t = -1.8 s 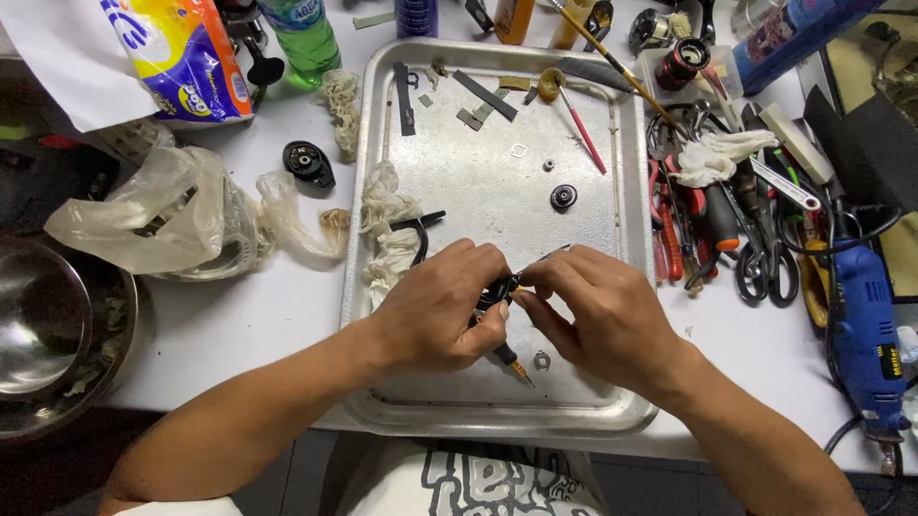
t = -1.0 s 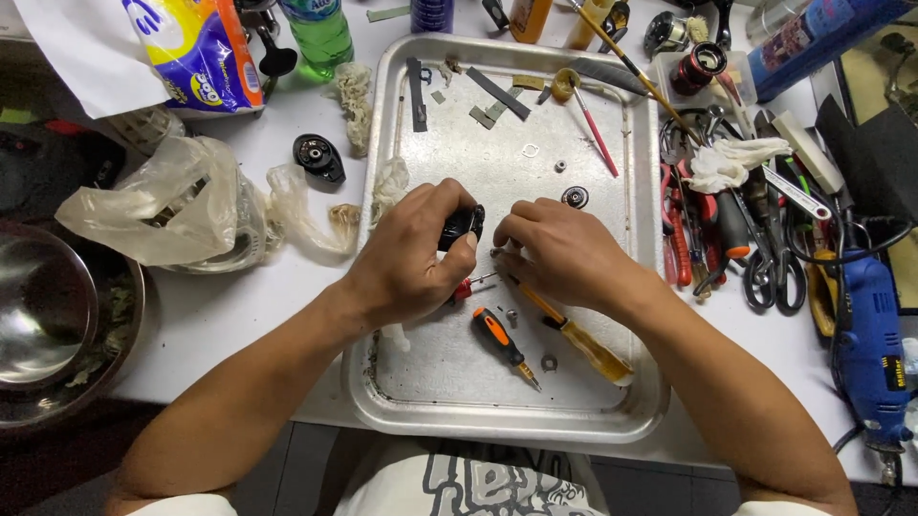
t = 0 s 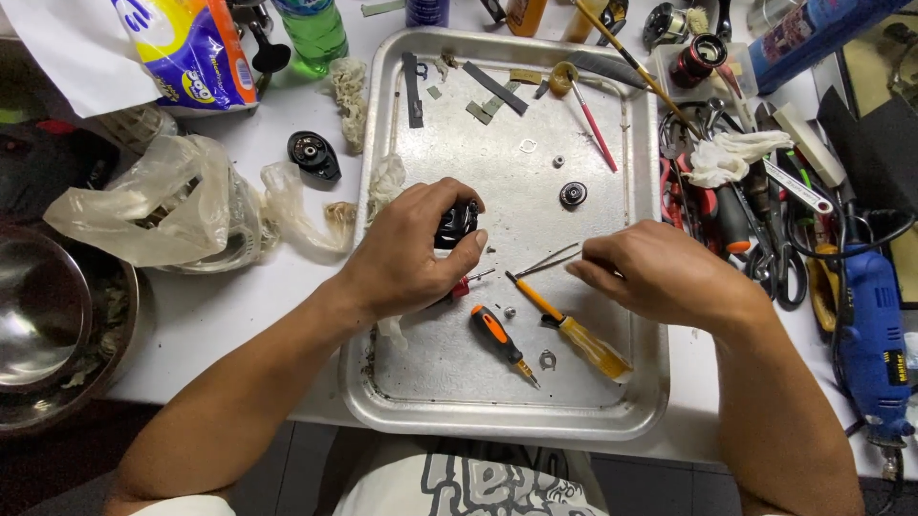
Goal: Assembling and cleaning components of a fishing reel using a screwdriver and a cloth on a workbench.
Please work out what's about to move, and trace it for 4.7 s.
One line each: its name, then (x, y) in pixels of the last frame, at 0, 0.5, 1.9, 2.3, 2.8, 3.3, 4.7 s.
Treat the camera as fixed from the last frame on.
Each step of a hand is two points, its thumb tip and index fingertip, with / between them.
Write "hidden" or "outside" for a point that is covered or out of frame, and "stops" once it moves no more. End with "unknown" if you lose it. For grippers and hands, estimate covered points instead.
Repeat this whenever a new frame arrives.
black fishing reel body: (456, 224) (454, 222) (448, 218) (462, 235) (465, 235) (463, 233) (476, 256)
tiny metal pin: (491, 249) (491, 249) hidden (533, 255) (519, 261) stops
left hand: (485, 236)/(482, 209) (483, 238)/(475, 212) (480, 234)/(473, 201) (503, 270)/(500, 231) (512, 267)/(498, 232) (515, 264)/(495, 230) (501, 268)/(498, 240)
right hand: (582, 263)/(602, 290) (584, 293)/(595, 287) (501, 253)/(498, 244) (532, 259)/(529, 248) (524, 260)/(520, 253) (525, 258)/(519, 253) (516, 261)/(512, 261)

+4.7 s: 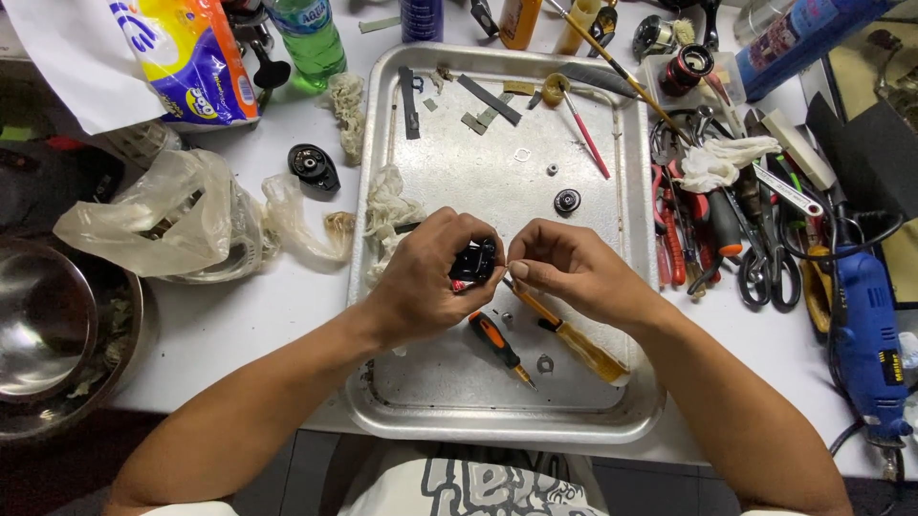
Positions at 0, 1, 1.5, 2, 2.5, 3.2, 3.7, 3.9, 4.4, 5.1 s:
black fishing reel body: (472, 262) (465, 245) (469, 255) (467, 253) (460, 242) (471, 260) (461, 259) (461, 263) (487, 279) (492, 279)
metal tweezers: (541, 270) (541, 270) (541, 270) (541, 270) (538, 272) (556, 233) (535, 251) (542, 259) (572, 241) (551, 264)
left hand: (496, 274)/(493, 247) (496, 266)/(484, 241) (506, 286)/(500, 256) (507, 277)/(495, 246) (500, 263)/(491, 231) (511, 291)/(503, 255) (502, 278)/(498, 262) (502, 284)/(501, 273) (522, 301)/(519, 275) (519, 298)/(512, 271)
right hand: (510, 267)/(507, 267) (632, 177)/(641, 160) (563, 232)/(565, 222) (585, 227)/(582, 215) (549, 288)/(540, 261) (590, 228)/(581, 212) (561, 242)/(554, 231) (542, 280)/(531, 248) (555, 253)/(548, 234) (530, 266)/(524, 260)

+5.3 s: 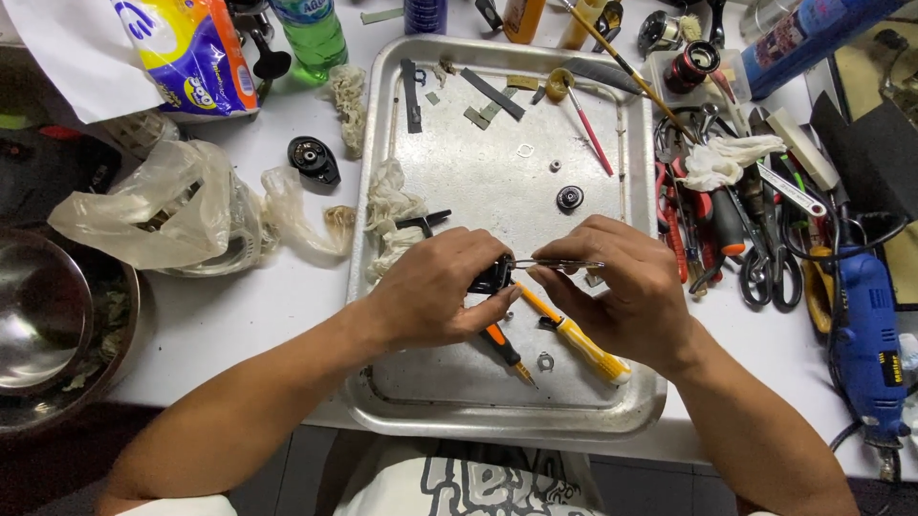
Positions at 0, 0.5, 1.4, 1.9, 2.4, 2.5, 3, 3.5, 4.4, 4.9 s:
black fishing reel body: (492, 275) (481, 252) (473, 239) (480, 245) (476, 233) (472, 227) (467, 216) (474, 234) (496, 254) (488, 237)
metal tweezers: (559, 264) (650, 152) (640, 162) (642, 157) (621, 181) (617, 186) (584, 223) (561, 241) (580, 221) (534, 256)
left hand: (520, 293)/(511, 267) (512, 280)/(502, 241) (501, 267)/(486, 225) (510, 275)/(504, 235) (501, 262)/(499, 217) (492, 259)/(497, 213) (449, 203)/(481, 163) (460, 212)/(480, 189) (497, 263)/(515, 242) (505, 271)/(506, 222)
right hand: (534, 264)/(529, 260) (636, 157)/(651, 158) (625, 176)/(651, 174) (624, 172)/(638, 165) (601, 193)/(601, 183) (599, 197)/(602, 185) (569, 233)/(565, 230) (549, 259)/(534, 230) (561, 237)/(565, 198) (544, 262)/(534, 248)

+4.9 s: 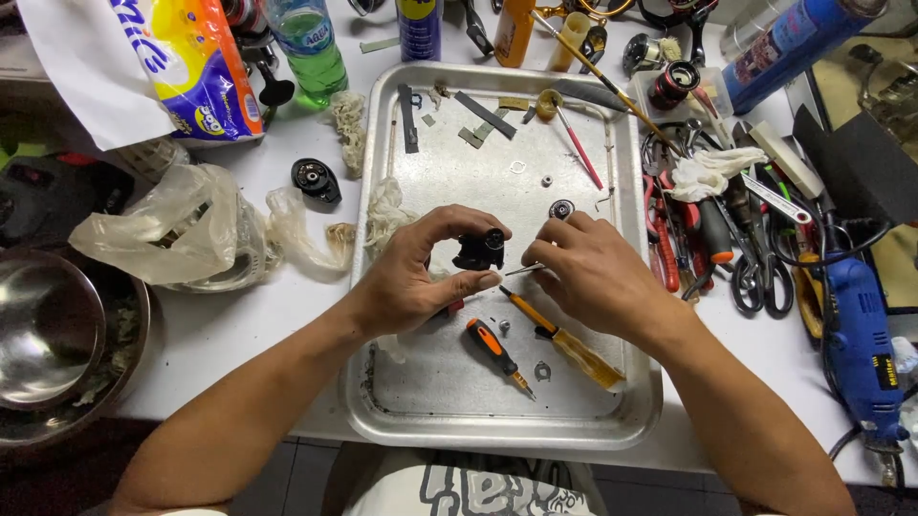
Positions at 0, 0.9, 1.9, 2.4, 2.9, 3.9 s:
black fishing reel body: (480, 249) (465, 237) (452, 252) (456, 268) (462, 273) (465, 276)
yellow-handled screwdriver: (564, 340) (564, 340) (590, 311) (584, 286) (577, 295) (552, 302)
left hand: (497, 281)/(497, 235) (490, 265)/(487, 226) (487, 276)/(478, 241) (482, 286)/(477, 266) (477, 282)/(473, 268) (474, 284)/(462, 262)
right hand: (538, 274)/(528, 261) outside (591, 337)/(605, 323) (597, 307)/(591, 279) (588, 318)/(579, 290) (558, 303)/(549, 298)

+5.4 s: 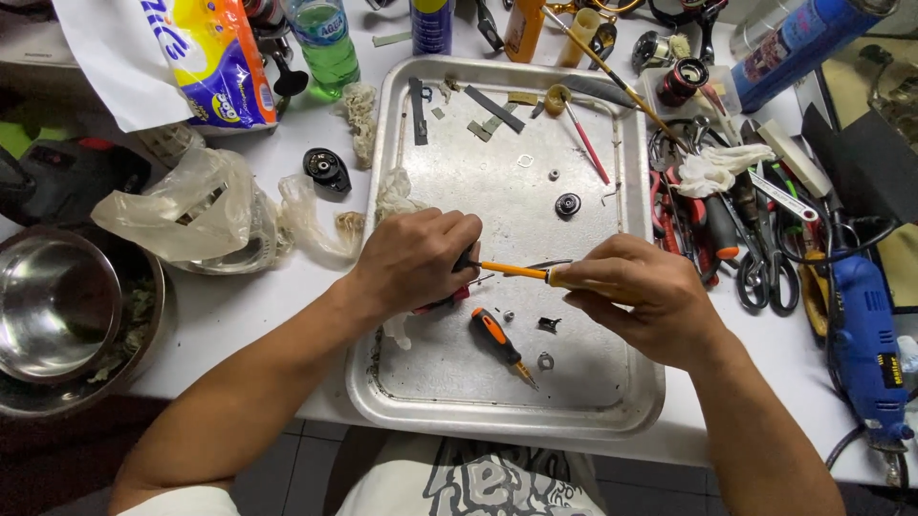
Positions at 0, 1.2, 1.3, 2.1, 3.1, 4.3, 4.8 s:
black fishing reel body: (463, 259) (456, 246) (459, 248) (459, 249) (462, 246) stops
yellow-handled screwdriver: (565, 277) (561, 260) (566, 261) (573, 265) (571, 267) (567, 261) (570, 256)
left hand: (482, 265)/(464, 243) (480, 246)/(457, 235) (483, 247)/(460, 235) (472, 250)/(468, 248) (467, 248)/(475, 247) (467, 240)/(472, 244) (470, 239)/(475, 239)
right hand: (562, 289)/(546, 269) (626, 246)/(594, 226) (613, 248)/(603, 221) (628, 251)/(617, 227) (612, 278)/(623, 221) (605, 272)/(618, 214) (612, 260)/(617, 208)

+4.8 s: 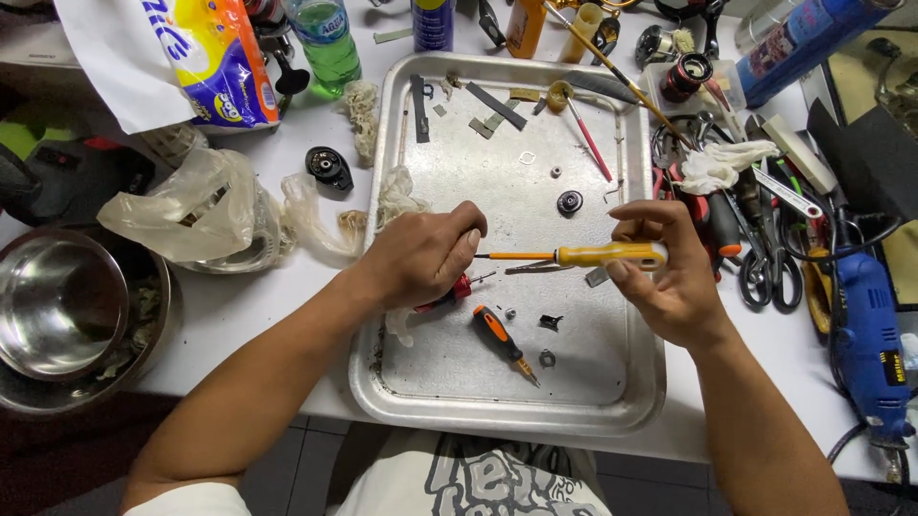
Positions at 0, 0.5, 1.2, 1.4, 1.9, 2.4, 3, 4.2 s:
black fishing reel body: (465, 239) (458, 232) (456, 229) (454, 227) (455, 228) (450, 218) (444, 215) (455, 215)
yellow-handled screwdriver: (572, 255) (573, 253) (572, 245) (572, 244) (573, 243) (592, 239) (601, 279) (579, 326)
left hand: (472, 238)/(478, 237) (479, 234)/(473, 230) (475, 227)/(472, 225) (476, 224)/(472, 224) (478, 227)/(475, 223) (470, 216)/(470, 213) (470, 217)/(466, 204) (474, 211)/(481, 202)
right hand: (614, 259)/(620, 207) (640, 244)/(622, 215) (620, 253)/(623, 188) (631, 243)/(616, 202) (619, 249)/(623, 189) (630, 252)/(624, 219) (637, 300)/(623, 274) (506, 254)/(500, 248)

